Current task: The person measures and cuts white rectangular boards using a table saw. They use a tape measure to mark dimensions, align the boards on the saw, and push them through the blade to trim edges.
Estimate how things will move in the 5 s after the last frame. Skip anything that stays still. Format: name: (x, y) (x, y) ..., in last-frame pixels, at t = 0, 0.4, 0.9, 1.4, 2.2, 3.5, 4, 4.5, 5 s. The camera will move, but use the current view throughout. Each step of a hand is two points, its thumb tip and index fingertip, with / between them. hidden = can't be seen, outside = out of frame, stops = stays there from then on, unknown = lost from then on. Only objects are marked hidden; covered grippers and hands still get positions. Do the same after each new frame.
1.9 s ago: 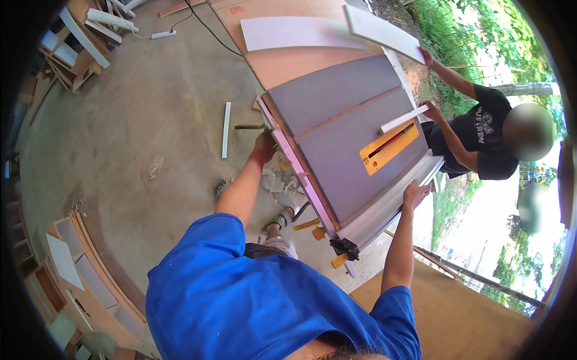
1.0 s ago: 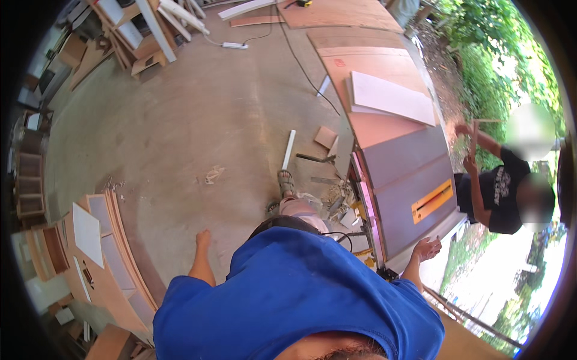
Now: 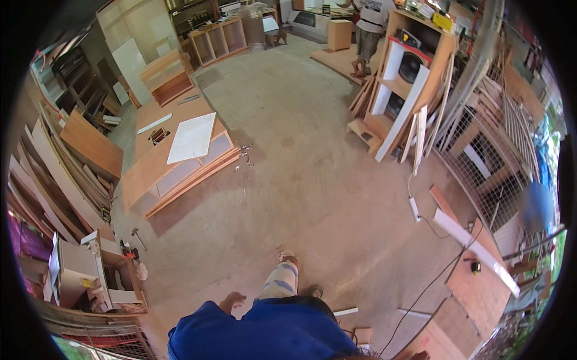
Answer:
left hand: (247, 299)/(246, 302) (272, 257)/(269, 262) (255, 186)/(253, 191) (253, 216)/(253, 221) (250, 131)/(251, 134) (259, 57)/(259, 58) (271, 37)/(270, 38) (277, 38)/(276, 40) (310, 4)/(311, 5)
right hand: (418, 353)/(416, 359) (405, 298)/(407, 303) (391, 177)/(393, 181) (339, 117)/(341, 121) (334, 100)/(336, 105) (310, 52)/(311, 54) (311, 46)/(311, 47) (315, 28)/(317, 29) (318, 18)/(320, 19)

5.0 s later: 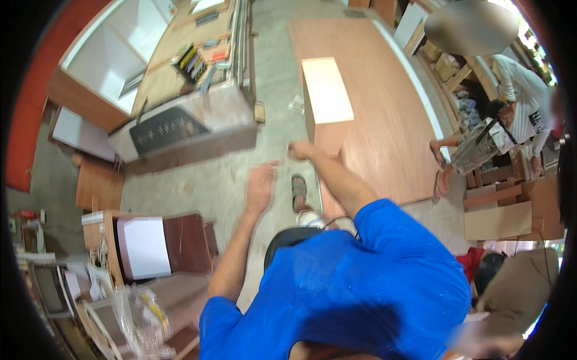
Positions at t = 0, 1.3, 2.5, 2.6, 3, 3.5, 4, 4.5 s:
left hand: (272, 170)/(276, 166) (284, 31)/(283, 35) outside outside outside outside outside (259, 4)/(260, 8)
right hand: (288, 155)/(290, 149) (252, 13)/(250, 12) outside outside outside outside outside outside/(248, 0)

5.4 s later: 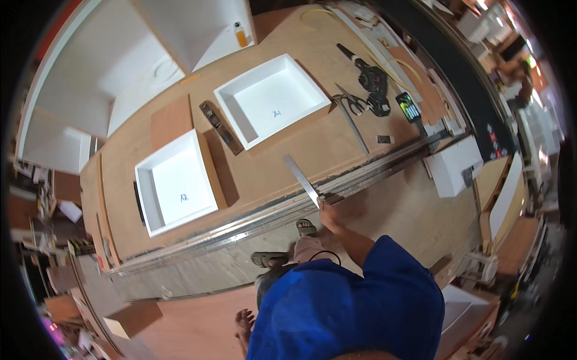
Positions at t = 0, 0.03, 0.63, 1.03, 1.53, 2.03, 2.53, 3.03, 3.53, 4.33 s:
long steel ruler: (305, 183) (304, 181) (304, 187) hidden hidden hidden (55, 249) (64, 290) (71, 313) (84, 339)
left hand: (246, 310)/(248, 309) (246, 312)/(248, 311) (247, 326)/(252, 325) (209, 323)/(212, 322) (188, 323)/(191, 321) (150, 329)/(151, 328) (112, 330)/(113, 330) (92, 317)/(93, 317) (74, 311)/(72, 310) (84, 337)/(84, 338)
right hand: (318, 201)/(321, 206) (319, 200)/(321, 205) (311, 198)/(316, 198) (275, 209)/(282, 204) (177, 202)/(184, 205) (103, 212)/(107, 212) (46, 253)/(51, 254) (62, 285)/(65, 282) (72, 306)/(73, 302) (82, 335)/(82, 331)

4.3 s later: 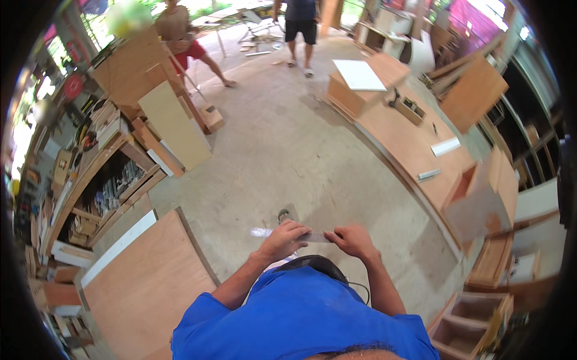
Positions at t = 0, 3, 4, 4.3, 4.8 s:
long steel ruler: (298, 236) (227, 18) (238, 11) stops
left hand: (305, 244)/(309, 232) (229, 19)/(228, 22) (240, 11)/(240, 13) (241, 12)/(241, 14) (234, 10)/(233, 13)
right hand: (327, 234)/(339, 240) outside (248, 12)/(251, 13) stops

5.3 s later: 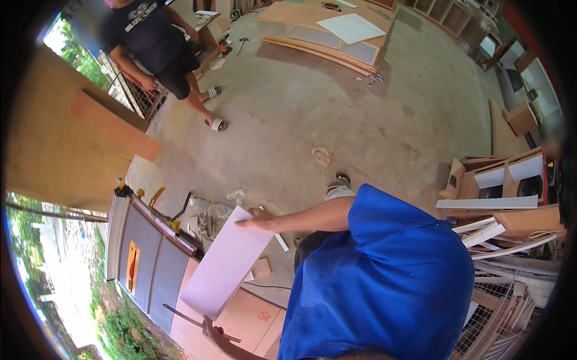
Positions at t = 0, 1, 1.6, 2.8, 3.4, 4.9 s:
long steel ruler: (200, 323) (295, 74) (333, 45) (338, 44) (342, 46) (353, 27)
white rectangular board: (227, 262) (365, 33) (371, 18) (359, 23) (359, 24) (362, 14)
left hand: (204, 318)/(207, 318) (306, 75)/(302, 85) (341, 45)/(339, 51) (350, 44)/(341, 48) (354, 48)/(343, 48) (360, 29)/(354, 30)
right hand: (235, 226)/(242, 221) (385, 48)/(383, 56) (388, 32)/(392, 38) (375, 32)/(377, 34) stops

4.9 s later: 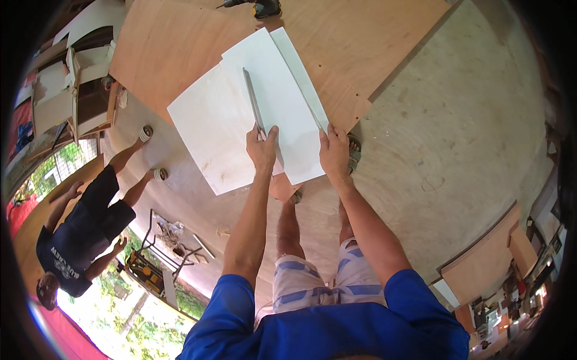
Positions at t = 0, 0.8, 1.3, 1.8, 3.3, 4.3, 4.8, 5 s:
long steel ruler: (258, 117) (264, 127) (295, 166) (300, 176) (311, 172) (312, 179) stops
white rectangular board: (279, 101) (300, 98) (306, 104) (306, 103) (311, 100) (303, 105) (298, 103) (298, 102)
white rectangular board: (301, 85) (256, 88) (256, 88) (258, 87) (267, 86) (259, 87) hidden hidden
left hand: (276, 128)/(263, 123) (280, 141)/(275, 142) (317, 164)/(314, 173) (319, 164)/(320, 177) (324, 157)/(327, 171) (319, 161)/(323, 176) (323, 162)/(327, 175) (325, 162)/(328, 175)
right hand: (322, 134)/(331, 124) (346, 121)/(350, 114) (321, 96)/(333, 91) (264, 39)/(275, 17) (269, 34)/(281, 20) (263, 43)/(275, 25) (257, 48)/(265, 27) (257, 47)/(264, 26)

